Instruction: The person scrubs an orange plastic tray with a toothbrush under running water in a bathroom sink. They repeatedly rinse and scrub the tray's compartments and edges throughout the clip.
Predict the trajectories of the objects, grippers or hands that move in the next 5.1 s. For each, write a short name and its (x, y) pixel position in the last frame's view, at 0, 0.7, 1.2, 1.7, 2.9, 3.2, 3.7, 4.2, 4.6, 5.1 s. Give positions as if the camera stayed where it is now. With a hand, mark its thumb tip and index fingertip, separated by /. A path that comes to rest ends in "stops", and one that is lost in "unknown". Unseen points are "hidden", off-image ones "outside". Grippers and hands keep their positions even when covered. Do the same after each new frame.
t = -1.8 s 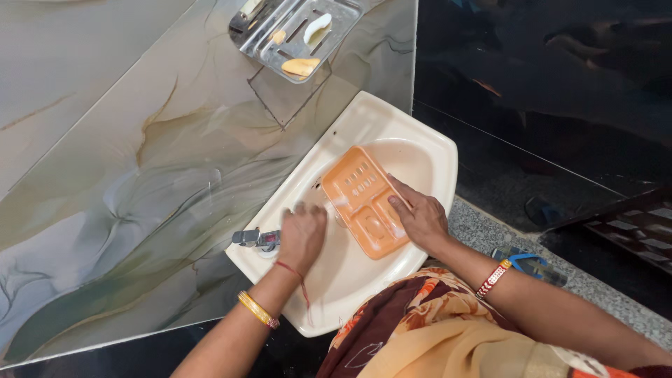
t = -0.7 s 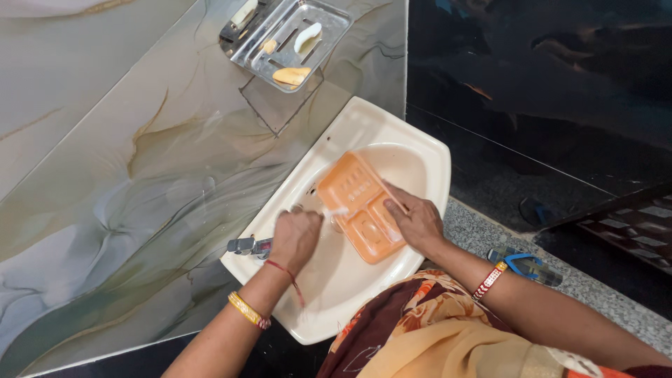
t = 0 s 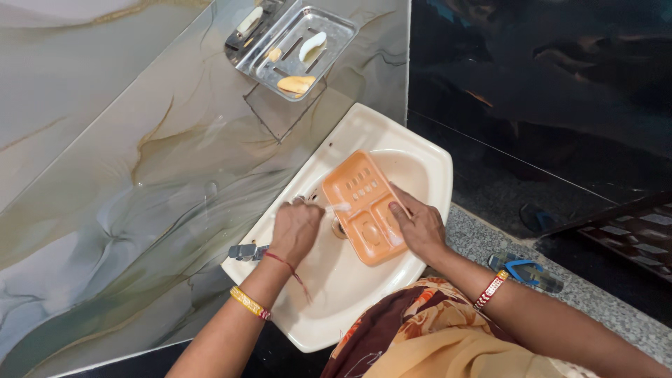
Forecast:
purple and white toothbrush: (323, 209) (328, 213) (329, 223) (341, 229) (331, 234) (333, 234) (352, 254) (339, 244) (339, 246) (354, 259)
left hand: (313, 217)/(316, 221) (316, 223)/(318, 226) (325, 238)/(324, 230) (344, 256)/(340, 234) (328, 247)/(328, 238) (331, 247)/(331, 237) (351, 257)/(345, 261) (336, 255)/(335, 247) (335, 256)/(334, 249) (348, 262)/(347, 259)

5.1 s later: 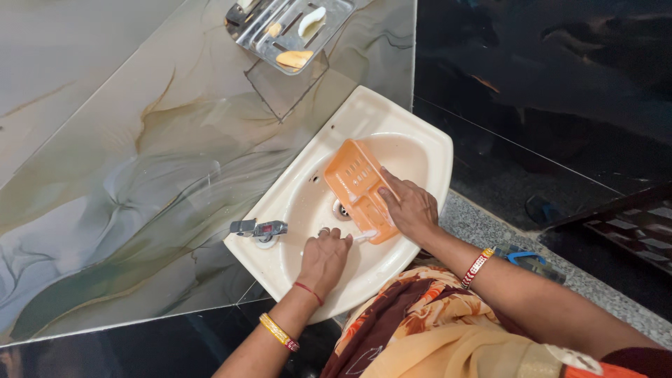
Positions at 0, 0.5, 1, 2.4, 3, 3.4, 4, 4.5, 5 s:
orange plastic soap tray: (363, 191) (362, 187) (361, 188) (363, 185) (364, 186) (365, 186) (367, 177) (379, 161) (388, 158)
purple and white toothbrush: (352, 242) (331, 218) (344, 235) (334, 215) (348, 233) (335, 216) (367, 234) (372, 218) (361, 221)
left hand: (346, 245)/(345, 242) (323, 234)/(329, 220) (334, 244)/(341, 234) (326, 229)/(333, 217) (340, 240)/(345, 233) (327, 228)/(333, 219) (354, 253)/(364, 236) (360, 233)/(371, 219) (354, 236)/(362, 223)
right hand: (381, 189)/(383, 167) (381, 190)/(383, 166) (378, 190)/(381, 165) (383, 188)/(388, 164) (384, 187)/(387, 163) (385, 187)/(388, 163) (393, 183)/(396, 157) (410, 176)/(425, 146) (416, 174)/(430, 145)

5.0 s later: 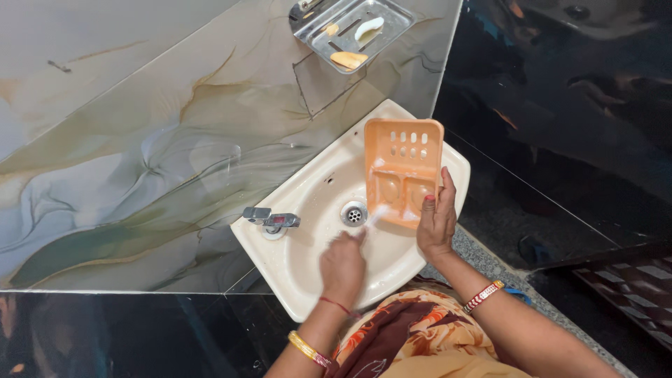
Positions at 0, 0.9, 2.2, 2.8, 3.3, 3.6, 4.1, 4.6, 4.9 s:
orange plastic soap tray: (403, 173) (386, 204) (351, 196) (367, 187) (365, 176) (364, 171) (364, 166) (365, 166) (371, 170)
purple and white toothbrush: (364, 229) (367, 223) (405, 214) (359, 214) (388, 192) (381, 193) (373, 202) (379, 199) (380, 204)
left hand: (355, 242)/(365, 231) (367, 234)/(375, 222) (330, 214)/(322, 208) (322, 181)/(327, 167) (314, 186)/(325, 162) (314, 183)/(325, 159) (316, 181)/(325, 156) (317, 185)/(325, 161) (323, 192)/(328, 168)
right hand: (428, 193)/(446, 169) (405, 202)/(420, 178) (415, 231)/(406, 210) (383, 223)/(364, 215) (416, 211)/(388, 190) (411, 214)/(380, 190) (401, 222)/(370, 199) (405, 217)/(378, 196) (401, 222)/(383, 204)

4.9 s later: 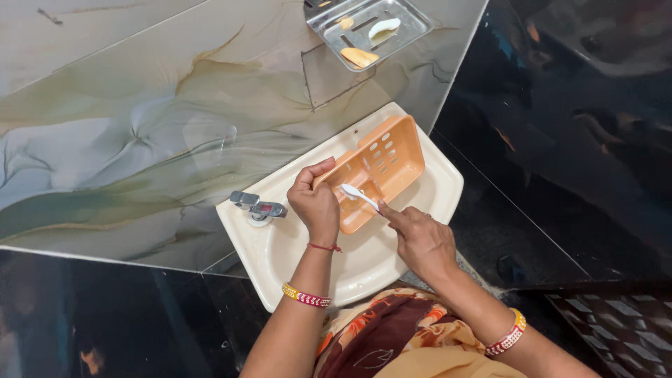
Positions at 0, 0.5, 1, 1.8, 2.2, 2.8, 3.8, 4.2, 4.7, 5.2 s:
orange plastic soap tray: (373, 172) (350, 187) (341, 195) (339, 196) (337, 195) (336, 196) (361, 207) (357, 198) (350, 193) (354, 200)
purple and white toothbrush: (377, 207) (410, 192) (400, 191) (401, 192) (402, 192) (401, 192) (415, 196) (413, 187) (392, 207) (385, 214)
left hand: (322, 188)/(330, 164) (306, 208)/(309, 185) (298, 220)/(299, 197) (294, 220)/(296, 197) (294, 220)/(294, 197) (294, 219)/(294, 198) (315, 207)/(311, 182) (324, 211)/(332, 203) (324, 207)/(330, 204) (323, 213)/(329, 212)
right hand: (396, 227)/(380, 207) (415, 204)/(407, 193) (405, 200)/(398, 200) (404, 201)/(398, 200) (404, 200)/(398, 201) (404, 201)/(398, 200) (398, 196)/(399, 202) (398, 190)/(401, 200) (402, 223)/(398, 205) (398, 225)/(390, 213)

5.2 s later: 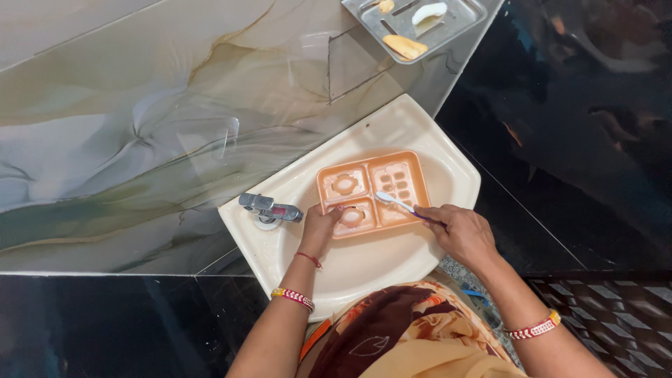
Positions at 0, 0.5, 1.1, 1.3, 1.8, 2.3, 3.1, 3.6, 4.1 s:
orange plastic soap tray: (373, 194) (372, 203) (375, 206) (378, 208) (379, 208) (378, 203) (382, 204) (375, 203) (369, 210)
purple and white toothbrush: (413, 211) (404, 225) (408, 233) (409, 208) (410, 201) (398, 202) (375, 217) (365, 221) (361, 232)
left hand: (341, 207)/(346, 206) (341, 210)/(343, 212) (341, 212)/(343, 215) (344, 213)/(346, 214) (346, 213)/(347, 212) (343, 207)/(347, 205) (344, 208)/(345, 207) (338, 214)/(341, 209) (335, 227)/(337, 221)
right hand: (427, 223)/(417, 210) (421, 234)/(408, 223) (425, 241)/(413, 231) (423, 220)/(413, 209) (419, 212)/(413, 203) (410, 212)/(404, 202) (384, 225)/(379, 215) (375, 229)/(369, 220) (372, 240)/(367, 229)

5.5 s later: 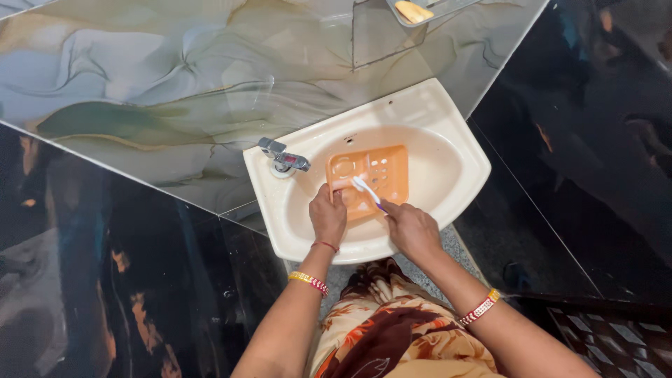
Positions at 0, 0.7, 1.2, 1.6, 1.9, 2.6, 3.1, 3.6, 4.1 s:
purple and white toothbrush: (377, 201) (389, 172) (391, 189) (379, 188) (359, 193) (373, 206) (366, 213) (361, 216) (377, 209)
left hand: (338, 190)/(337, 193) (334, 207)/(313, 174) (338, 205)/(316, 172) (340, 205)/(324, 180) (338, 203)/(328, 192) (336, 202)/(328, 198) (336, 201)/(327, 199) (338, 199)/(328, 199) (349, 200)/(330, 201)
right hand: (389, 218)/(382, 203) (414, 185)/(392, 172) (410, 198)/(392, 190) (399, 207)/(381, 190) (375, 214)/(361, 194) (391, 220)/(375, 206) (382, 228)/(370, 213) (381, 231)/(367, 216) (396, 226)/(381, 210)

